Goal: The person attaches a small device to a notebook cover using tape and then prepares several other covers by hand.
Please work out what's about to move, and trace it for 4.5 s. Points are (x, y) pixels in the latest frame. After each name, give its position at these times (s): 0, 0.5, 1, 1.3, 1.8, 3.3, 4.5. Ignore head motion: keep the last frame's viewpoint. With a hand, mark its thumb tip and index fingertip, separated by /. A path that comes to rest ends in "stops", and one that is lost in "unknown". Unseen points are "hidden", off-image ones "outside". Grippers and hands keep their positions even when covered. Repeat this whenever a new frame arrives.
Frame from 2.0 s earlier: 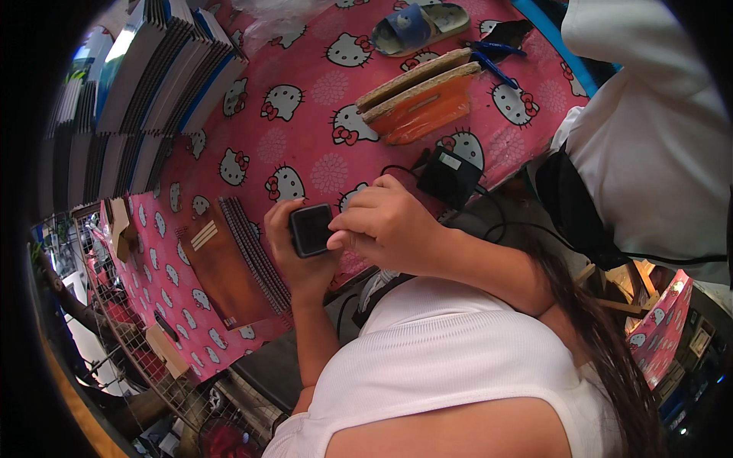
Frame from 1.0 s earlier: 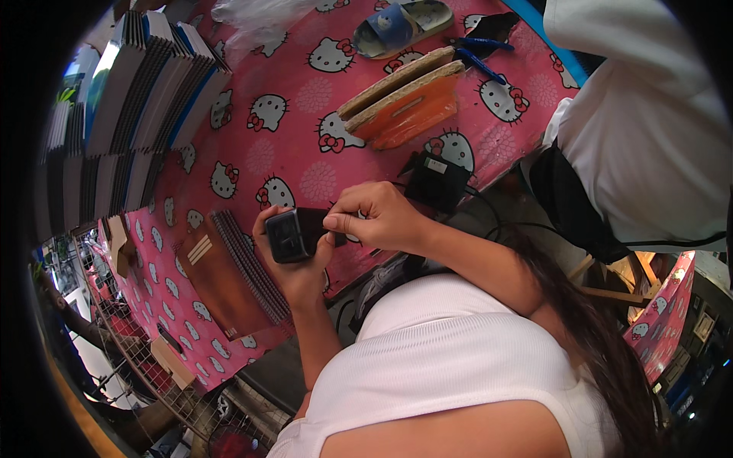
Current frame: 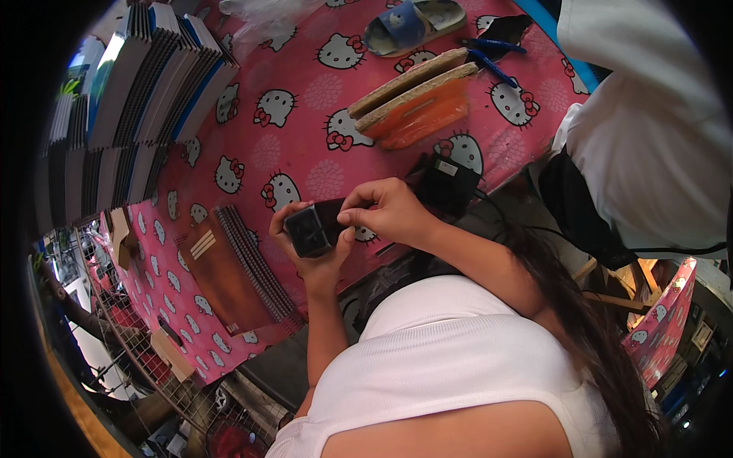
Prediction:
black rectangular device: (317, 226) (321, 231) (320, 231) (318, 229) (316, 230) (322, 223) (335, 235)
left hand: (351, 230)/(289, 207) (340, 220)/(284, 225) (337, 217)/(282, 228) (338, 216)/(289, 225) (335, 217)/(291, 226) (338, 210)/(297, 211) (360, 229)/(314, 234)
right hand: (343, 217)/(345, 212) (350, 218)/(347, 214) (348, 217)/(347, 212) (347, 216)/(347, 212) (367, 242)/(341, 202) outside outside

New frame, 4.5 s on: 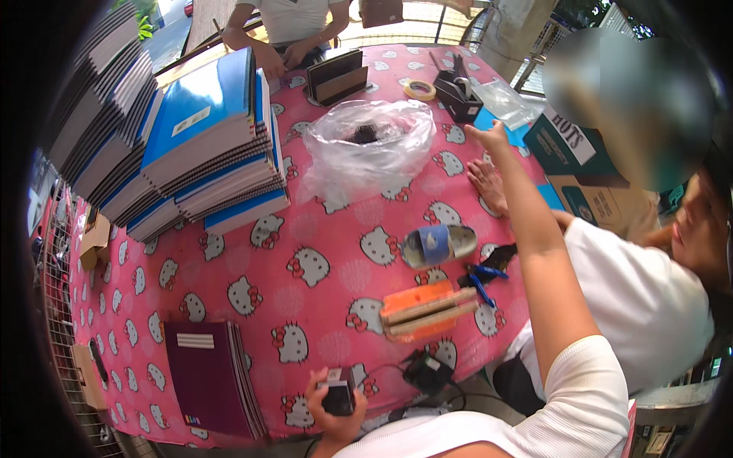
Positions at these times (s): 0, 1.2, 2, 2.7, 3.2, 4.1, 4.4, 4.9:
black tape dispenser: (457, 97) (472, 98) (324, 253) (320, 268) (346, 260) (353, 238) stops
left hand: (355, 391)/(325, 388) (356, 396)/(328, 396) (358, 387)/(331, 386) (358, 386)/(329, 384) (362, 382)/(328, 379) (356, 379)/(322, 377) stops
right hand: (462, 125)/(491, 120) (476, 83)/(496, 86) (365, 242)/(339, 198) (353, 273)/(312, 223) (343, 282)/(320, 276) (363, 376)/(361, 365) (356, 378)/(354, 370) (352, 375)/(354, 370)

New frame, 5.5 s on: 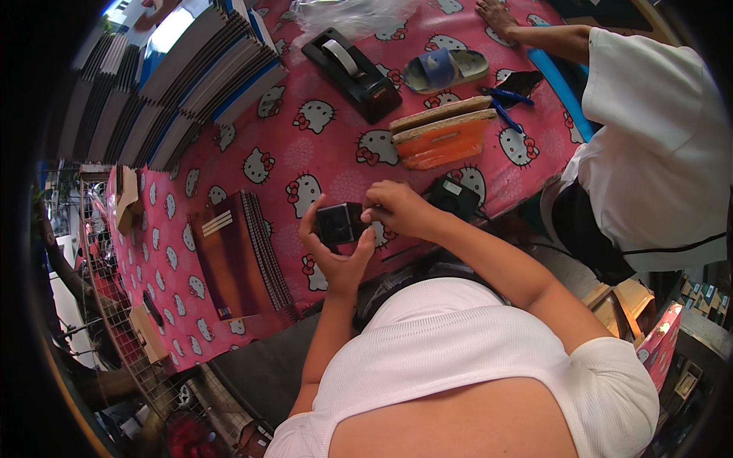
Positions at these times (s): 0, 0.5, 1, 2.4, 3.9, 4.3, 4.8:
strip of clear tape: hidden hidden hidden (368, 59) (365, 73) (361, 99) (414, 140)
left hand: (366, 229)/(315, 206) (342, 199)/(335, 196) (353, 229)/(343, 209) (358, 225)/(351, 211) stops
right hand: (365, 217)/(368, 210) (362, 216)/(366, 209) (359, 220)/(363, 214) (368, 67)/(369, 70) (375, 71)/(376, 71) (369, 112)/(369, 111) (414, 133)/(424, 141)

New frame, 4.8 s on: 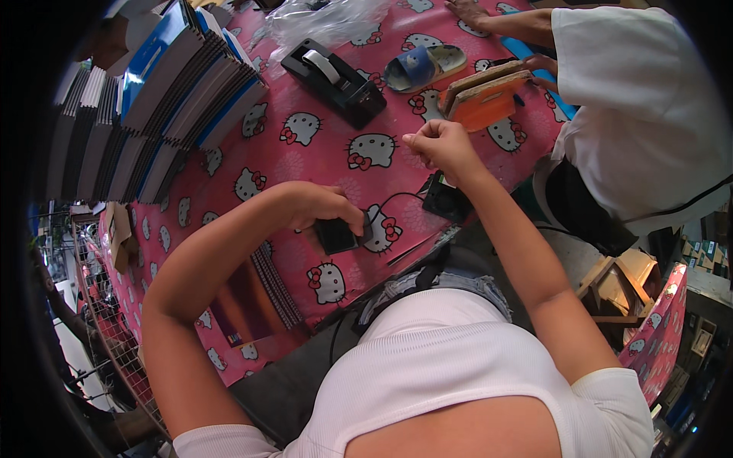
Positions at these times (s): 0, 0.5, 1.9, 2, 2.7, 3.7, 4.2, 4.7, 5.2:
strip of clear tape: (404, 140) (400, 140) (412, 147) (411, 148) (365, 104) (366, 105) (363, 99) (360, 104) (381, 116)
right hand: (403, 133)/(414, 140) (399, 135)/(411, 125) (403, 147)/(417, 145) (403, 148)/(419, 145) (361, 109)/(368, 102) (362, 107)/(367, 103) (361, 102)/(368, 102) (359, 108)/(366, 109) (383, 120)/(390, 114)

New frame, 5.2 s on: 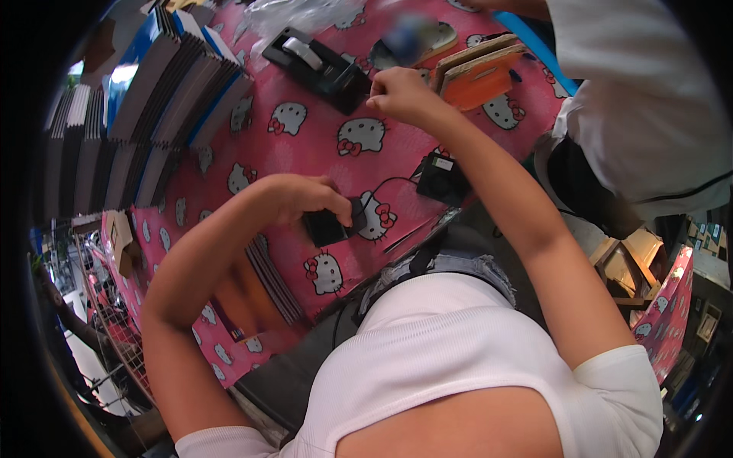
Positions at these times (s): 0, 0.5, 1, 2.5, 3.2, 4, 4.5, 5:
strip of clear tape: (369, 100) (361, 213) (348, 217) (349, 218) (352, 218) (338, 221) (339, 222) (346, 226)
left hand: (347, 222)/(341, 207) (346, 221)/(338, 206) (346, 223)/(337, 203) (349, 221)/(337, 204) (360, 227)/(332, 203) (347, 228)/(326, 200) (335, 230)/(326, 198) (333, 236)/(329, 198)
right hand: (370, 103)/(378, 96) (364, 221)/(367, 213) (352, 221)/(356, 212) (352, 219)/(361, 211) (351, 218)/(363, 212) (339, 226)/(357, 211) (343, 223)/(354, 217) (356, 223)/(370, 218)

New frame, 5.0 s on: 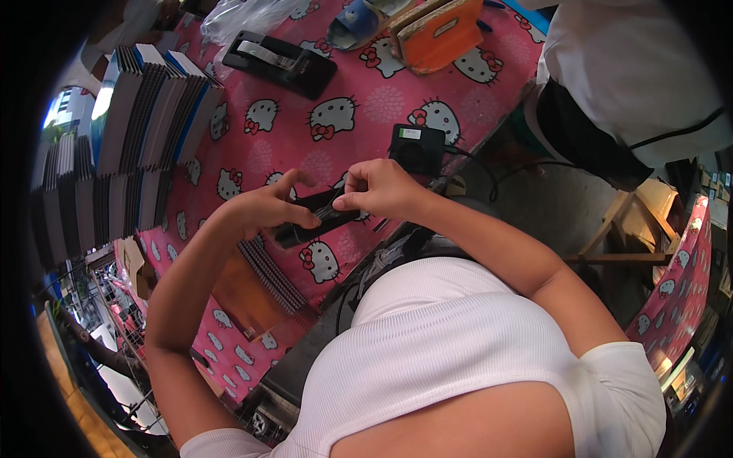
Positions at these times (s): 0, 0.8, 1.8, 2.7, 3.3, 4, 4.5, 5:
left hand: (314, 223)/(309, 185) (313, 225)/(306, 184) (319, 216)/(309, 179) (312, 217)/(307, 181) (309, 231)/(310, 185) (310, 227)/(310, 183) (312, 230)/(318, 190) (306, 235)/(319, 197)
right hand: (338, 206)/(353, 198) (335, 212)/(346, 205) (335, 210)/(340, 196) (346, 204)/(346, 194) (354, 209)/(363, 202) (347, 201)/(351, 190) (347, 202)/(366, 192) (350, 210)/(369, 204)

